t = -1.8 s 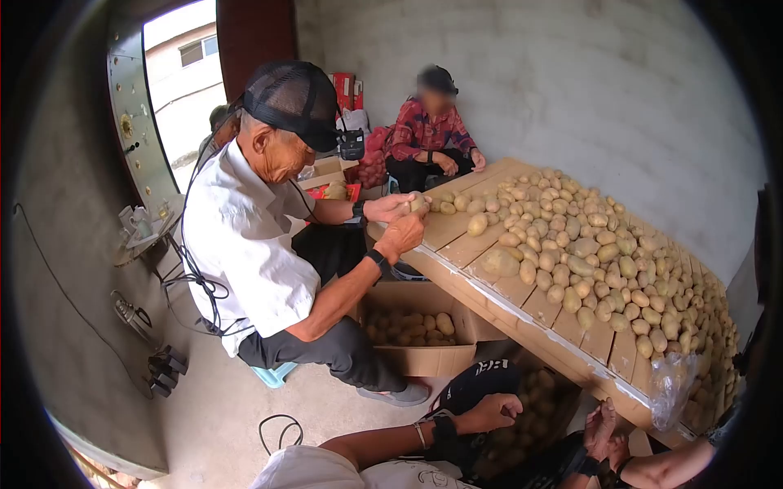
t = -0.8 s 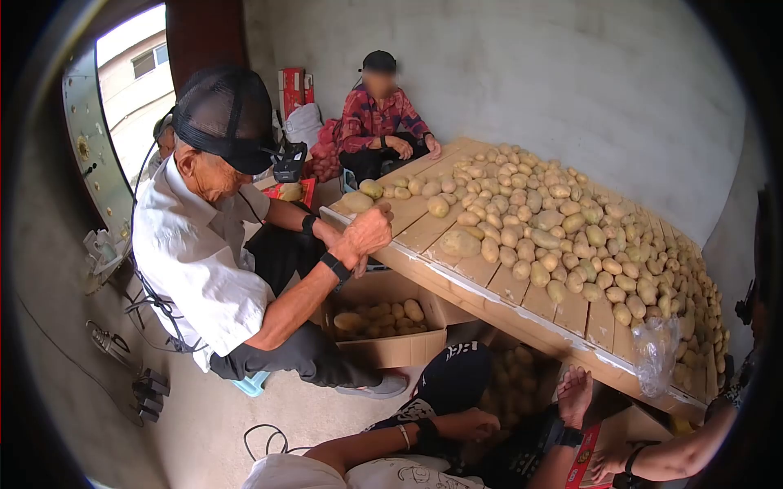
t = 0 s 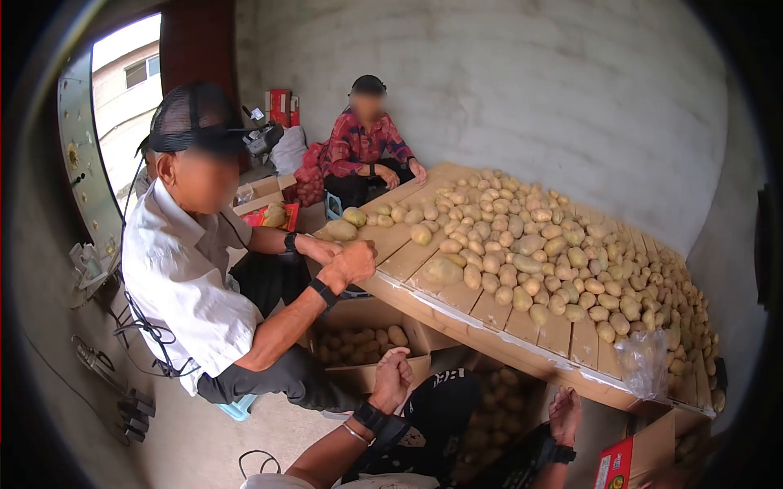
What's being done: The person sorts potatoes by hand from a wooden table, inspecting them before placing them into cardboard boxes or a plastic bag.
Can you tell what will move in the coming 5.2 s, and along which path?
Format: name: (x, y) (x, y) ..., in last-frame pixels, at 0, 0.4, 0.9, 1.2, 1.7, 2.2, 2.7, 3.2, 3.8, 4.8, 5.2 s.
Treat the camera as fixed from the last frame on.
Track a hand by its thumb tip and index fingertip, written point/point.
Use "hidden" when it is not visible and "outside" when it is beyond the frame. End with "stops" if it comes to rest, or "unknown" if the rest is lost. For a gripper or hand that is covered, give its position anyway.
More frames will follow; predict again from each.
left hand: (403, 354)/(405, 351) (479, 379)/(484, 378) (479, 390)/(491, 386) (482, 392)/(494, 388) (492, 397)/(508, 395) (488, 401)/(503, 398) (486, 396)/(500, 394) (487, 400)/(500, 397) (487, 400)/(502, 399) (484, 398)/(502, 395) (330, 259)/(320, 233)
right hand: (575, 391)/(570, 390) (573, 391)/(569, 390) (570, 391)/(566, 390) (570, 389)/(566, 387) (548, 380)/(543, 380) (541, 398)/(538, 398) (525, 420)/(523, 420) (513, 428)/(509, 428) (558, 386)/(554, 384) (586, 368)/(583, 366) (586, 366)/(581, 365)

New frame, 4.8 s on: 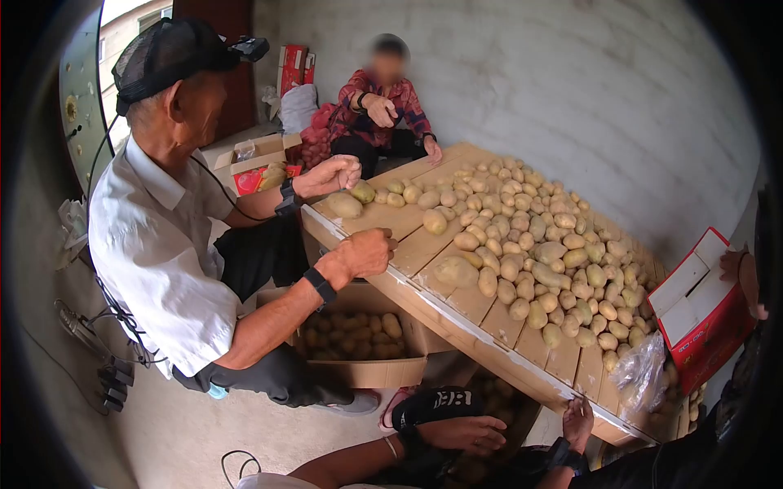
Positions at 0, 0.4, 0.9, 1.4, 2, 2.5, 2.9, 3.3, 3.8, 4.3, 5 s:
left hand: (487, 431)/(505, 428) (332, 273)/(321, 227) (237, 240)/(231, 186) (239, 269)/(224, 197) (542, 465)/(550, 451) (547, 442)/(555, 429) (535, 451)/(541, 443) (491, 397)/(493, 388) (448, 408)/(466, 397) (484, 421)/(498, 414) (487, 424)/(498, 418)
right hand: (588, 400)/(584, 395) (588, 398)/(583, 395) (592, 402)/(589, 399) (589, 405)/(586, 401) (570, 412)/(568, 407) (547, 429)/(529, 424) (585, 430)/(578, 424) (562, 421)/(555, 418) (518, 409)/(514, 405) (515, 404)/(512, 398) (540, 334)/(556, 318)

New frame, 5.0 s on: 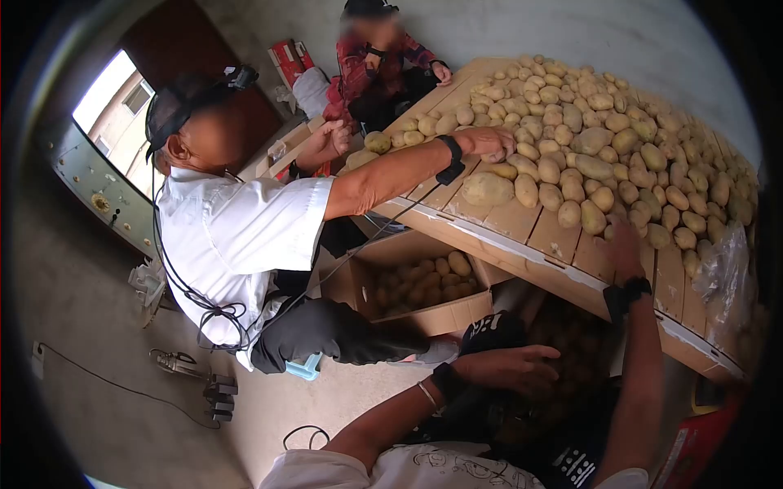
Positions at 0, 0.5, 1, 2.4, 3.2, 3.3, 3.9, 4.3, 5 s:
pale yellow oval potato: (611, 232) (619, 242) (618, 247) (591, 238) (541, 380) (540, 379) (541, 373) (517, 365) hidden
small yellow potato: hidden hidden hidden hidden (559, 369) (555, 368) (606, 371) (625, 372) (624, 368)
left hand: (533, 366)/(555, 356) (535, 362)/(557, 353) (537, 366)/(558, 357) (537, 365)/(560, 355) (551, 368)/(564, 350) (549, 372)/(563, 349) (538, 374)/(558, 362) (526, 339)/(538, 369) unknown
right hand: (601, 241)/(614, 217) (614, 253)/(622, 233) (608, 262)/(618, 242) (582, 254)/(600, 234) (550, 371)/(562, 361) (546, 371)/(560, 357) (615, 344)/(609, 338) (643, 340)/(633, 334) (643, 343)/(638, 332)

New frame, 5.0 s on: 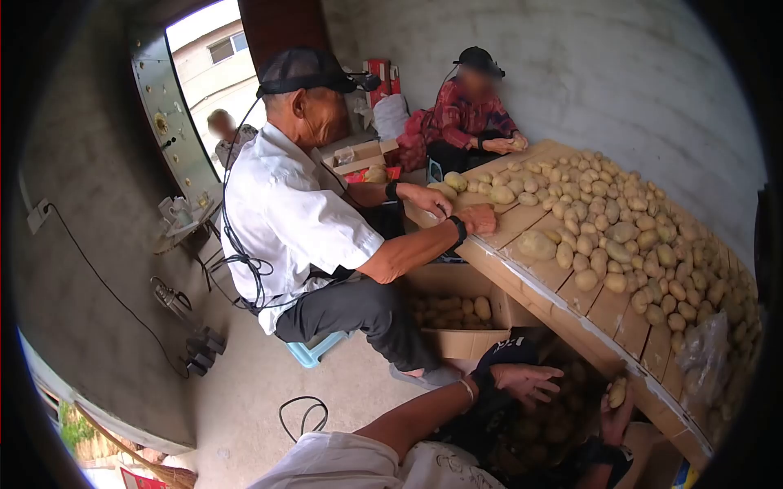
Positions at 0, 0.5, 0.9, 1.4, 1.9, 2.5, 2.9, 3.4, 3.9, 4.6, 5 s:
round tan potato: (586, 280) (586, 280) (586, 280) (586, 280) (586, 280) (586, 280) (586, 280) (587, 279) (604, 289) stops
small yellow potato: (617, 392) (585, 396) hidden hidden hidden hidden hidden hidden hidden hidden hidden
smooth yellow potato: hidden hidden hidden hidden hidden hidden hidden (631, 321) (632, 331) (615, 322) (614, 321)
oblong yellow-green potato: (655, 314) (655, 314) (655, 314) (655, 314) (655, 314) (655, 314) (637, 298) (638, 305) (649, 332) (625, 316) (624, 314)
right hand: (630, 385)/(627, 378) (639, 387)/(639, 380) (661, 396)/(660, 392) (645, 362)/(640, 363) (652, 353)/(650, 352) (664, 312)/(669, 311) (630, 304)/(640, 290) (628, 330)/(635, 313) (645, 329)/(657, 322) (610, 335)/(622, 311) (609, 335)/(619, 309)

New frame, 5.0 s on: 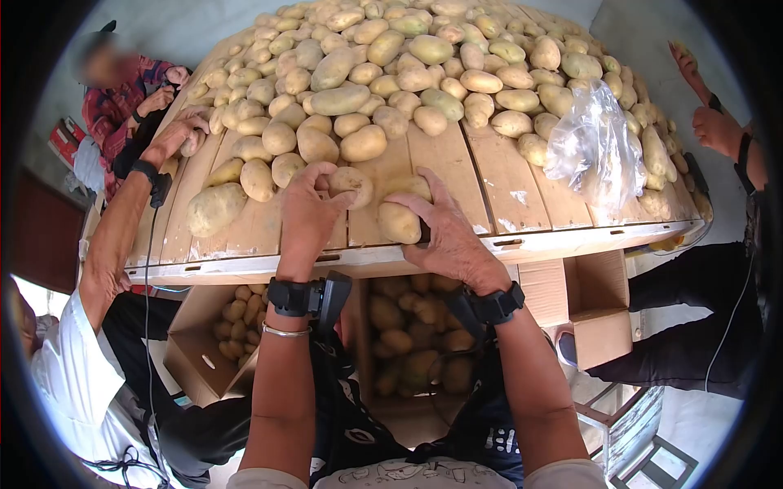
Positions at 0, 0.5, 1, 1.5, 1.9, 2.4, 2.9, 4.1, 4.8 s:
round tan potato: (349, 187) (359, 192) (360, 190) (349, 199) (357, 212) stops
smooth yellow potato: (399, 221) (403, 224) (410, 208) (478, 182) (455, 184) (440, 181) (463, 200) hidden hidden
oblong yellow-green potato: (410, 189) (411, 191) (412, 190) (414, 188) (414, 188) (413, 186) (411, 231) (416, 242) (401, 376)
left hand: (350, 197)/(335, 173) (363, 212)/(348, 172) (365, 209)/(344, 174) (360, 204)/(328, 185) (365, 224)/(349, 194) (370, 237)/(362, 196) (373, 235)/(363, 197) (371, 232)/(363, 194) (368, 238)/(357, 200)
right hand: (408, 248)/(393, 197) (399, 248)/(394, 200) (400, 230)/(409, 192) (499, 165)/(495, 157) (452, 177)/(460, 164) (409, 210)/(434, 179) (414, 250)/(432, 212) (414, 261)/(435, 230) (414, 375)/(404, 358)

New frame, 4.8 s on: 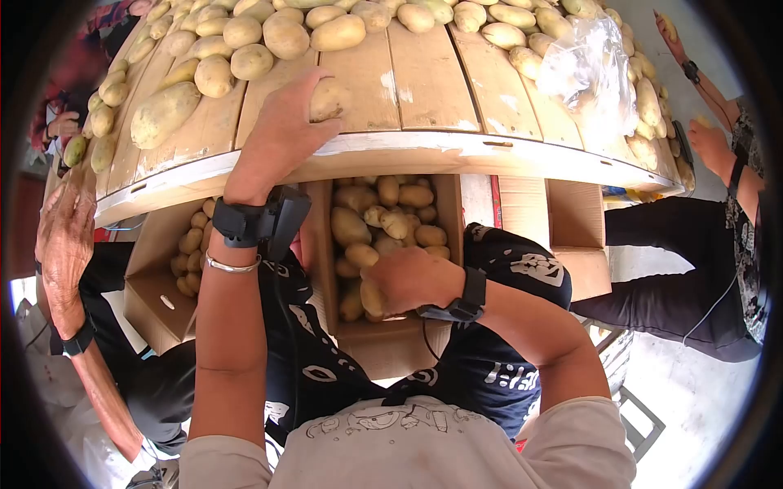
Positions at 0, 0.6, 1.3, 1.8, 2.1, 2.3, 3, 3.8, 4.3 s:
long greenish potato: outside outside outside outside outside outside outside (321, 25) (279, 60)
round tan potato: (327, 100) (329, 101) (376, 276) hidden hidden hidden hidden hidden hidden
golden oval potato: (338, 32) (338, 32) (338, 32) (338, 32) (338, 32) (338, 32) (338, 32) (345, 63) (339, 57)
left hand: (340, 121)/(329, 80) (338, 119)/(330, 79) (377, 287)/(395, 254) (389, 155)/(387, 147) (302, 96)/(271, 115) (286, 93)/(260, 111) (256, 89)/(232, 111) (319, 74)/(313, 59) (304, 85)/(316, 81)
right hand: (388, 293)/(376, 273) (399, 180)/(397, 182) (512, 76)/(499, 77) (491, 76)/(479, 76) (436, 80)/(433, 68) (382, 35)/(386, 20) outside (318, 38)/(332, 23) (335, 46)/(332, 20)

